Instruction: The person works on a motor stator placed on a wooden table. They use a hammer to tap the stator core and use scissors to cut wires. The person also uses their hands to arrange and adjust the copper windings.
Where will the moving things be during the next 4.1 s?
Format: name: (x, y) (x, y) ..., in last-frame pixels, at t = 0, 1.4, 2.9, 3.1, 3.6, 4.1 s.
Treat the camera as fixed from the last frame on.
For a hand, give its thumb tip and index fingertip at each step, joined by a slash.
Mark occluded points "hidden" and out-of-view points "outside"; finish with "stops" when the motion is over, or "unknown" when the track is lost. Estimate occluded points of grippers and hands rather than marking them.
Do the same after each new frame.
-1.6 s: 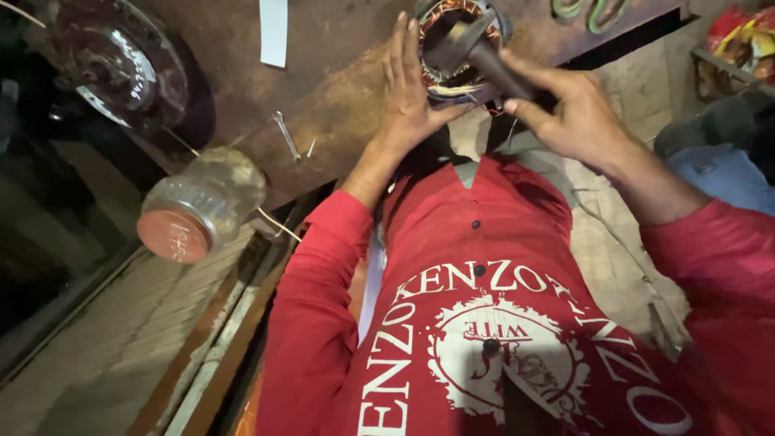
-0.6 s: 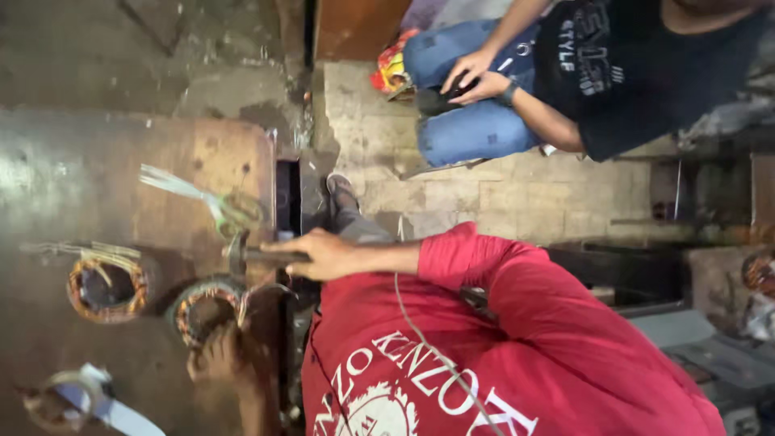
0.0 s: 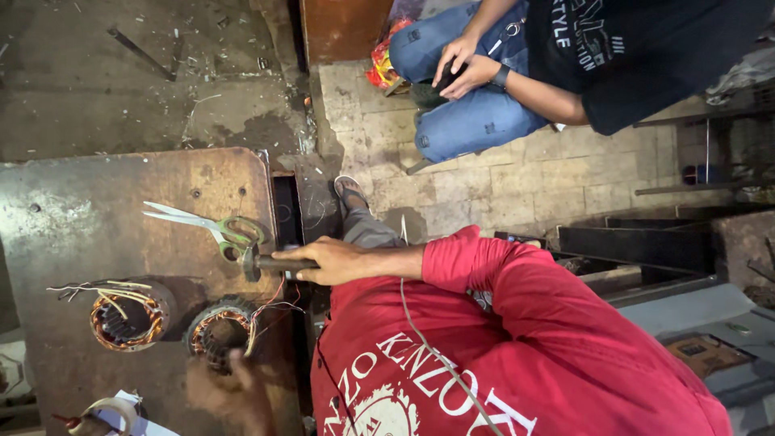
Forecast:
motor stator with copper windings and red leads: (224, 335) (230, 334) (231, 318) (236, 317) (229, 318) (229, 320)
hammer with dark handle: (281, 263) (234, 326) (213, 362) (221, 355) (202, 329) (202, 355)
left hand: (236, 350)/(210, 356) (277, 331)/(194, 358) (283, 311)/(201, 359) (286, 311)/(205, 357) (220, 331)/(202, 336) (258, 327)/(227, 369)
right hand: (298, 278)/(271, 254) (269, 328)/(233, 312) (278, 326)/(246, 316) (287, 320)/(255, 311) (264, 297)/(237, 275) (265, 318)/(230, 304)

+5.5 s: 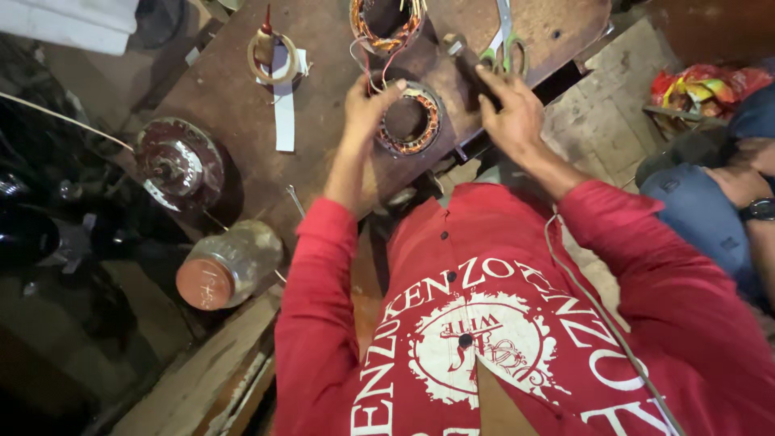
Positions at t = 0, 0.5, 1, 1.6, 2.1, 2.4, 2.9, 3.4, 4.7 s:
motor stator with copper windings and red leads: (408, 119) (401, 119) (392, 121) (381, 140) (378, 142) (380, 139) (377, 139) (378, 141) (376, 132)
hammer with dark handle: (476, 80) (448, 76) (435, 79) stops
green-handled scissors: (505, 36) (505, 36) (505, 36) (505, 36) (501, 71) (435, 131) (412, 101) (435, 116) (422, 94)
left hand: (397, 81)/(386, 72) (310, 107)/(316, 105) (386, 121)/(338, 109) (373, 125)/(371, 95) (366, 131)/(373, 105) (387, 129)/(375, 100) (386, 123)/(374, 100) (378, 132)/(343, 105) (384, 116)/(373, 89)
right hand: (481, 95)/(479, 61) (458, 100)/(461, 66) (383, 101)/(375, 92) (424, 82)/(428, 63) (509, 44)/(519, 26) (439, 138)/(426, 123) (409, 126)/(397, 120) (426, 122)/(413, 112) (398, 118)/(389, 105)

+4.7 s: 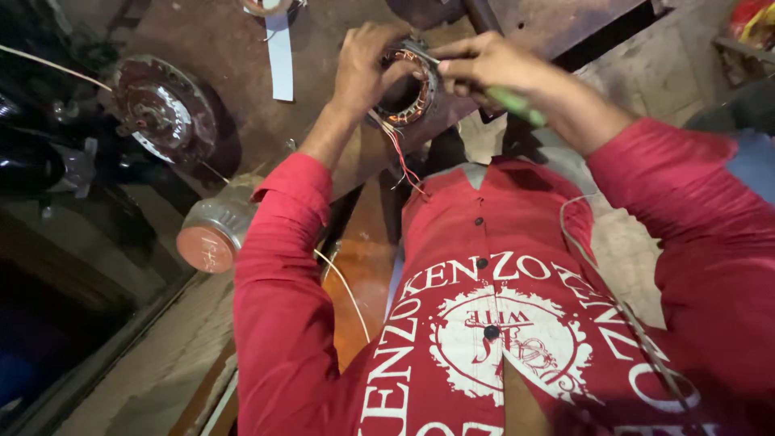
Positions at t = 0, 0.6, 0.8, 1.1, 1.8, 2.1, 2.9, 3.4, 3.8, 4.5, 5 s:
motor stator with copper windings and red leads: (403, 87) (405, 77) (412, 76) (415, 75) (410, 88) (408, 84) (418, 60) (414, 68) (402, 64) (404, 60) (406, 69)
green-handled scissors: (478, 84) (513, 126) (499, 128) (489, 115) (491, 106) (516, 92) (501, 106) (502, 75) (556, 91) (475, 110) (486, 75)
left hand: (416, 67)/(405, 30) (401, 67)/(406, 27) (417, 64)/(422, 17) (424, 59)/(412, 22) (423, 71)/(410, 38) (407, 69)/(371, 30) (425, 39)/outside (425, 48)/(416, 16) (394, 53)/(337, 27) (409, 51)/(412, 4) (415, 46)/(406, 13)
right hand: (432, 70)/(422, 50) (495, 103)/(480, 81) (475, 101)/(460, 81) (459, 91)/(447, 73) (439, 79)/(426, 63) (476, 65)/(461, 48) (469, 71)/(455, 49) (444, 60)/(428, 44) (525, 48)/(509, 19) (454, 79)/(441, 54) (448, 53)/(430, 42)

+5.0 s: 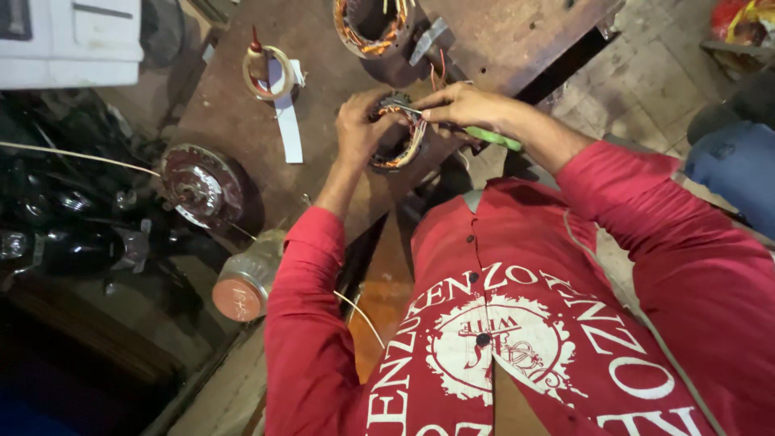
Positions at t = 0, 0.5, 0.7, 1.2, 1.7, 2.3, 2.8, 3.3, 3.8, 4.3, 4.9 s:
motor stator with copper windings and red leads: (395, 133) (397, 132) (396, 128) (417, 102) (408, 127) (389, 107) (400, 111) (409, 104) (412, 95) (397, 107) (397, 103)
green-handled scissors: (458, 125) (462, 135) (521, 29) outside outside (513, 105) (495, 94) (482, 91) (481, 69) (507, 105) (507, 96)
left hand: (398, 114)/(386, 92) (402, 111)/(388, 88) (405, 110)/(387, 85) (462, 93)/(470, 60) (425, 16)/(433, 11) (455, 44)/(457, 46) (459, 47)/(463, 44) (445, 42)/(444, 43) (433, 42)/(432, 41) (451, 30)/(452, 26) (449, 43)/(452, 35)
right hand: (426, 114)/(412, 109) (434, 111)/(423, 100) (500, 14)/outside (536, 54)/(540, 34) (511, 10)/outside (493, 132)/(514, 88) (473, 143)/(497, 90) (461, 142)/(481, 85) (475, 124)/(478, 74) (482, 123)/(508, 77) (483, 146)/(511, 89)

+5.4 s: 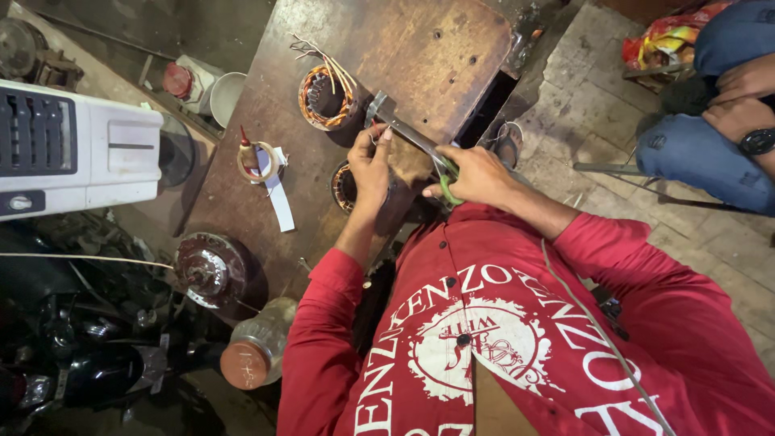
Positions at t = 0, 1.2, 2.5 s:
left hand: (388, 133)/(388, 128) (387, 131)/(374, 112) (399, 138)/(390, 126)

